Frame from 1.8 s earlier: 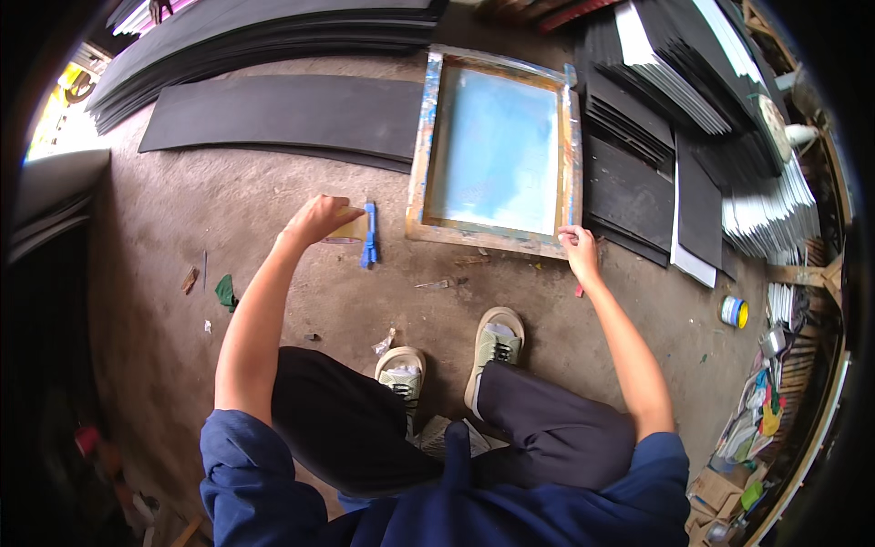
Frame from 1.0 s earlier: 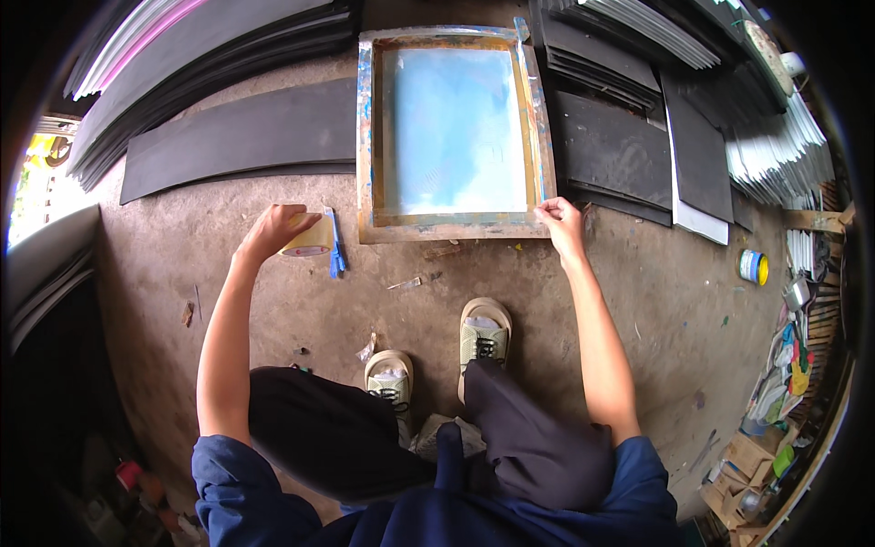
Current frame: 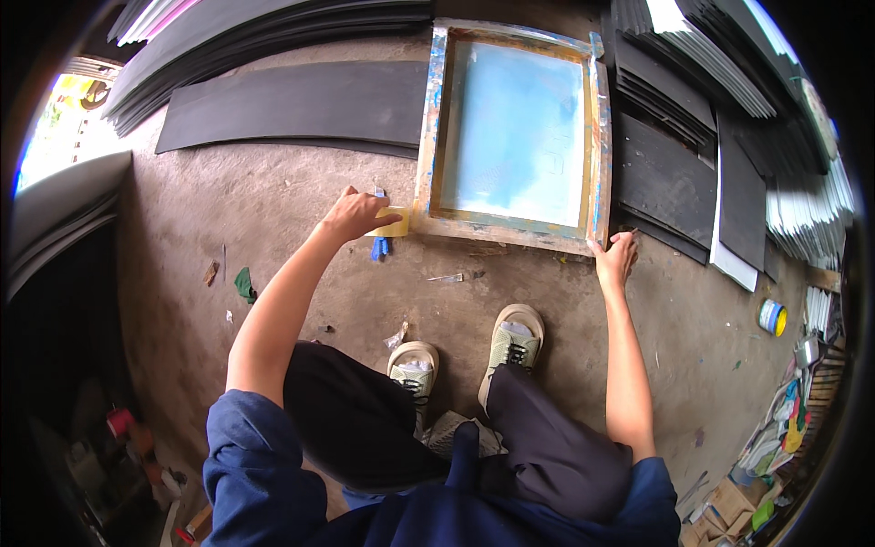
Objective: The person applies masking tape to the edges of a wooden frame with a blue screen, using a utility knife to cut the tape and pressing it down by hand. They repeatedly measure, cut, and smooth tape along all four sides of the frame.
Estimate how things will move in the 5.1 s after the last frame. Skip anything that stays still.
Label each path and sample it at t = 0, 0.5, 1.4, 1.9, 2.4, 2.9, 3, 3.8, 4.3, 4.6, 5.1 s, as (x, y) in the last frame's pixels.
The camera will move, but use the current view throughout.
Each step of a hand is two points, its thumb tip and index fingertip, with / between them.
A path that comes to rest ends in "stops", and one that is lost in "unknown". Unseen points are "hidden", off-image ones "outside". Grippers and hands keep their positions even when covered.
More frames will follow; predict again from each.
roll of clear yellowish tape: (388, 222) (399, 226) (389, 222) (389, 222) (389, 222) (407, 225) (405, 228) (407, 227) (408, 225) (359, 224) (352, 227)
blue utility knife: (380, 243) (380, 243) (382, 246) (352, 268) (440, 237) (455, 238) (438, 246) (425, 262) (444, 194) (460, 183) (401, 251)
left hand: (399, 220)/(379, 213) (429, 226)/(409, 209) (311, 267)/(317, 261) (277, 265)/(283, 258) (339, 197)/(345, 191) (428, 212)/(416, 204) (428, 214)/(415, 207) (430, 214)/(417, 208) (421, 208)/(405, 204) (371, 204)/(359, 198) (370, 251)/(365, 235)
right hand: (591, 242)/(616, 238) (590, 242)/(611, 245) (378, 255)/(401, 250) (368, 279)/(376, 278) (452, 255)/(448, 249) (448, 237)/(458, 238) (436, 253)/(452, 249) (422, 283)/(441, 269) (451, 214)/(468, 195) (458, 203)/(476, 187) (414, 271)/(417, 251)

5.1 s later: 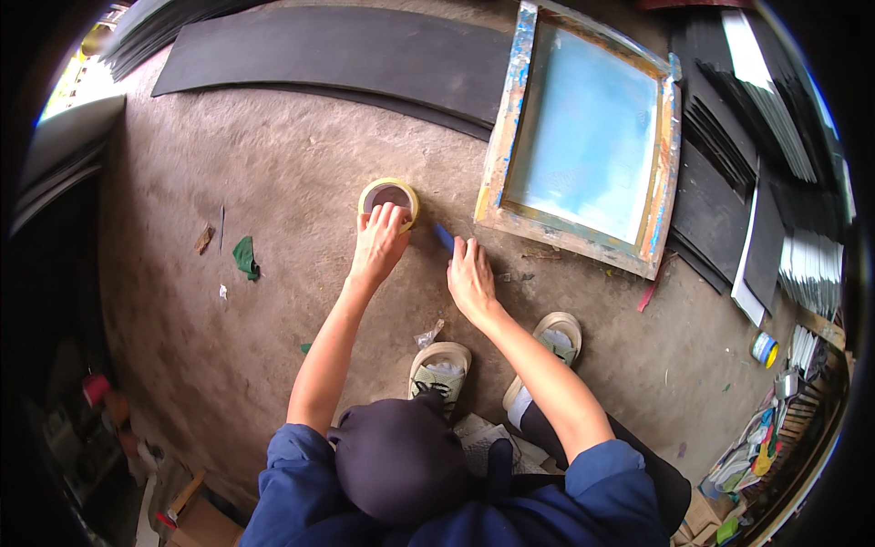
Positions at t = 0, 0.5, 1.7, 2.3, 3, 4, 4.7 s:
blue utility knife: (446, 239) (493, 254) stops
left hand: (408, 235)/(406, 216) (476, 206)/(487, 185) (490, 207)/(483, 201) (491, 208)/(489, 198) (485, 202)/(486, 189) (486, 195)/(490, 191) (480, 194)/(482, 183)
right hand: (454, 263)/(460, 241) (644, 246)/(639, 232) (644, 256)/(646, 252) (637, 244)/(639, 244) (634, 243)/(631, 243) (631, 243)/(631, 240) (635, 242)/(640, 217)

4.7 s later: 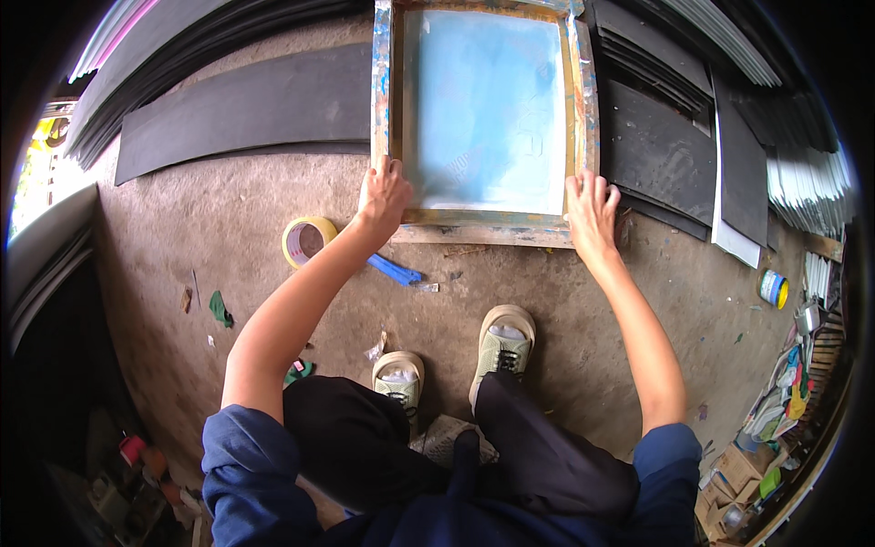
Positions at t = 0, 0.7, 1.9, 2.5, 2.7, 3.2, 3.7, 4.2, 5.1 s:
left hand: (395, 204)/(395, 192) (535, 220)/(555, 224) (529, 214)/(560, 226) (548, 224)/(570, 234) (551, 226)/(572, 234) (569, 218)/(568, 196) (538, 200)/(552, 186) (387, 205)/(377, 207) (360, 169)/(362, 176)
right hand: (579, 209)/(576, 181) (585, 204)/(595, 192) (584, 201)/(592, 189) (583, 201)/(592, 190) (584, 200)/(594, 189) (585, 200)/(593, 188) (590, 200)/(606, 181) (568, 223)/(567, 184) (543, 217)/(548, 183)

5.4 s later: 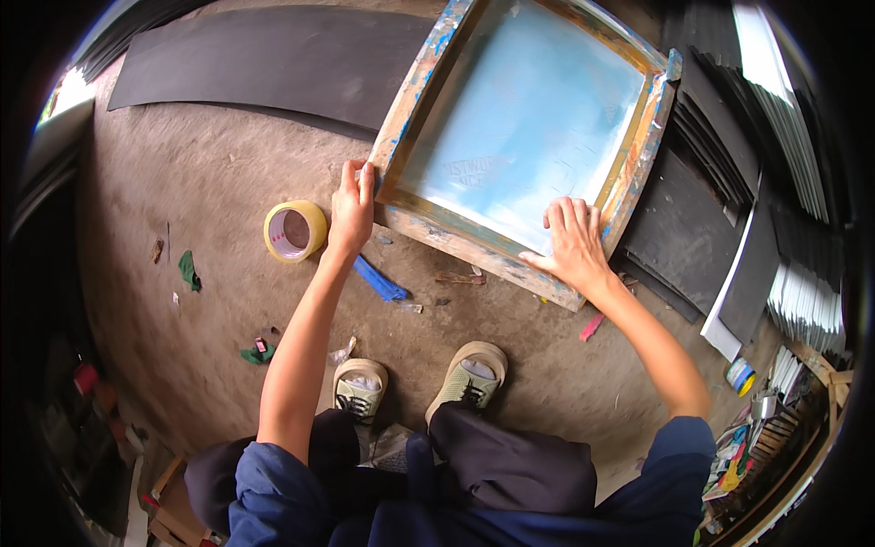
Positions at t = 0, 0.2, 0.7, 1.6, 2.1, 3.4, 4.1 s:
left hand: (367, 165)/(366, 168) (371, 166)/(368, 167) (375, 168)/(371, 170) (379, 167)/(373, 167) (375, 168)/(379, 182) (411, 236)/(431, 198) (410, 238)/(407, 208)
right hand: (527, 256)/(550, 222) (495, 240)/(520, 203) (406, 192)/(424, 145) (414, 189)/(446, 144) (444, 218)/(474, 177) (438, 236)/(444, 227) (566, 287)/(565, 272)

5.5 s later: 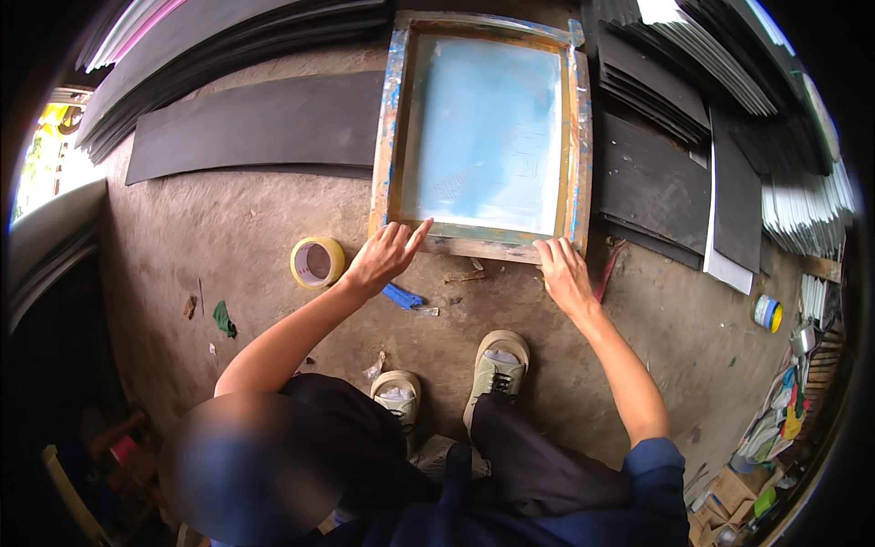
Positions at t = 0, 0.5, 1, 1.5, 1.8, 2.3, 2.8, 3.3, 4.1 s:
roll of clear yellowish tape: (317, 261) (316, 260) (308, 219) (553, 475) (628, 509) (627, 388) (626, 371) (639, 381) (547, 301)
left hand: (393, 253)/(428, 216) (338, 278)/(325, 253) (325, 258)/(317, 238) (426, 425)/(495, 424) (515, 485)/(621, 501) (565, 382)/(629, 358) (580, 387)/(639, 315) (588, 378)/(620, 341) (539, 281)/(522, 268)
right hand: (551, 264)/(543, 244) (397, 254)/(378, 228) (401, 241)/(334, 192) (610, 459)/(673, 437) (661, 471)/(713, 458) (635, 389)/(673, 333) (624, 381)/(667, 333) (630, 388)/(673, 338) (597, 290)/(633, 248)

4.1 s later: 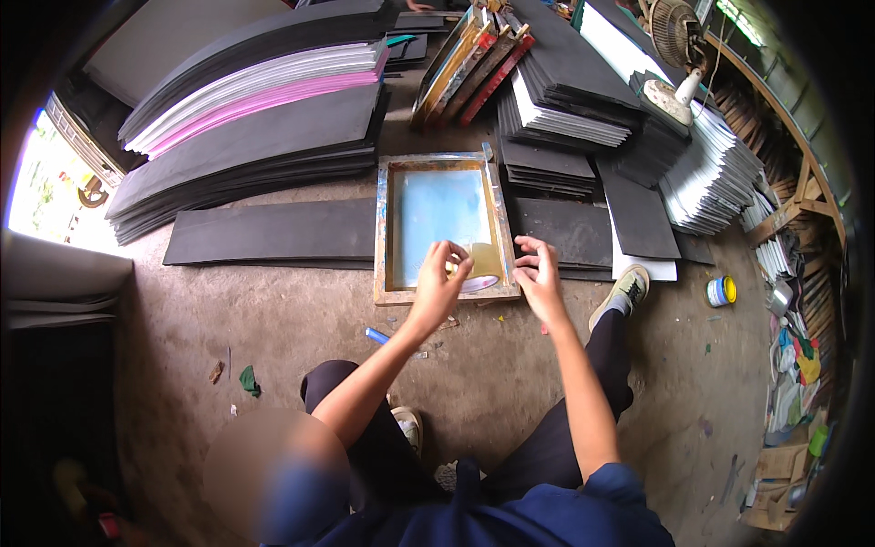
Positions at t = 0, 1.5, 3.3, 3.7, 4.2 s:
roll of clear yellowish tape: (474, 268) (490, 294) (371, 302) (377, 294) (357, 290)
left hand: (469, 261)/(460, 259) (497, 295)/(484, 283) (380, 287)/(355, 293) (387, 291)/(367, 287) (365, 271)/(351, 278)
right hand: (510, 272)/(520, 241) (514, 269)/(521, 251) (542, 259)/(560, 251) (543, 267)/(567, 260) (530, 261)/(554, 257)

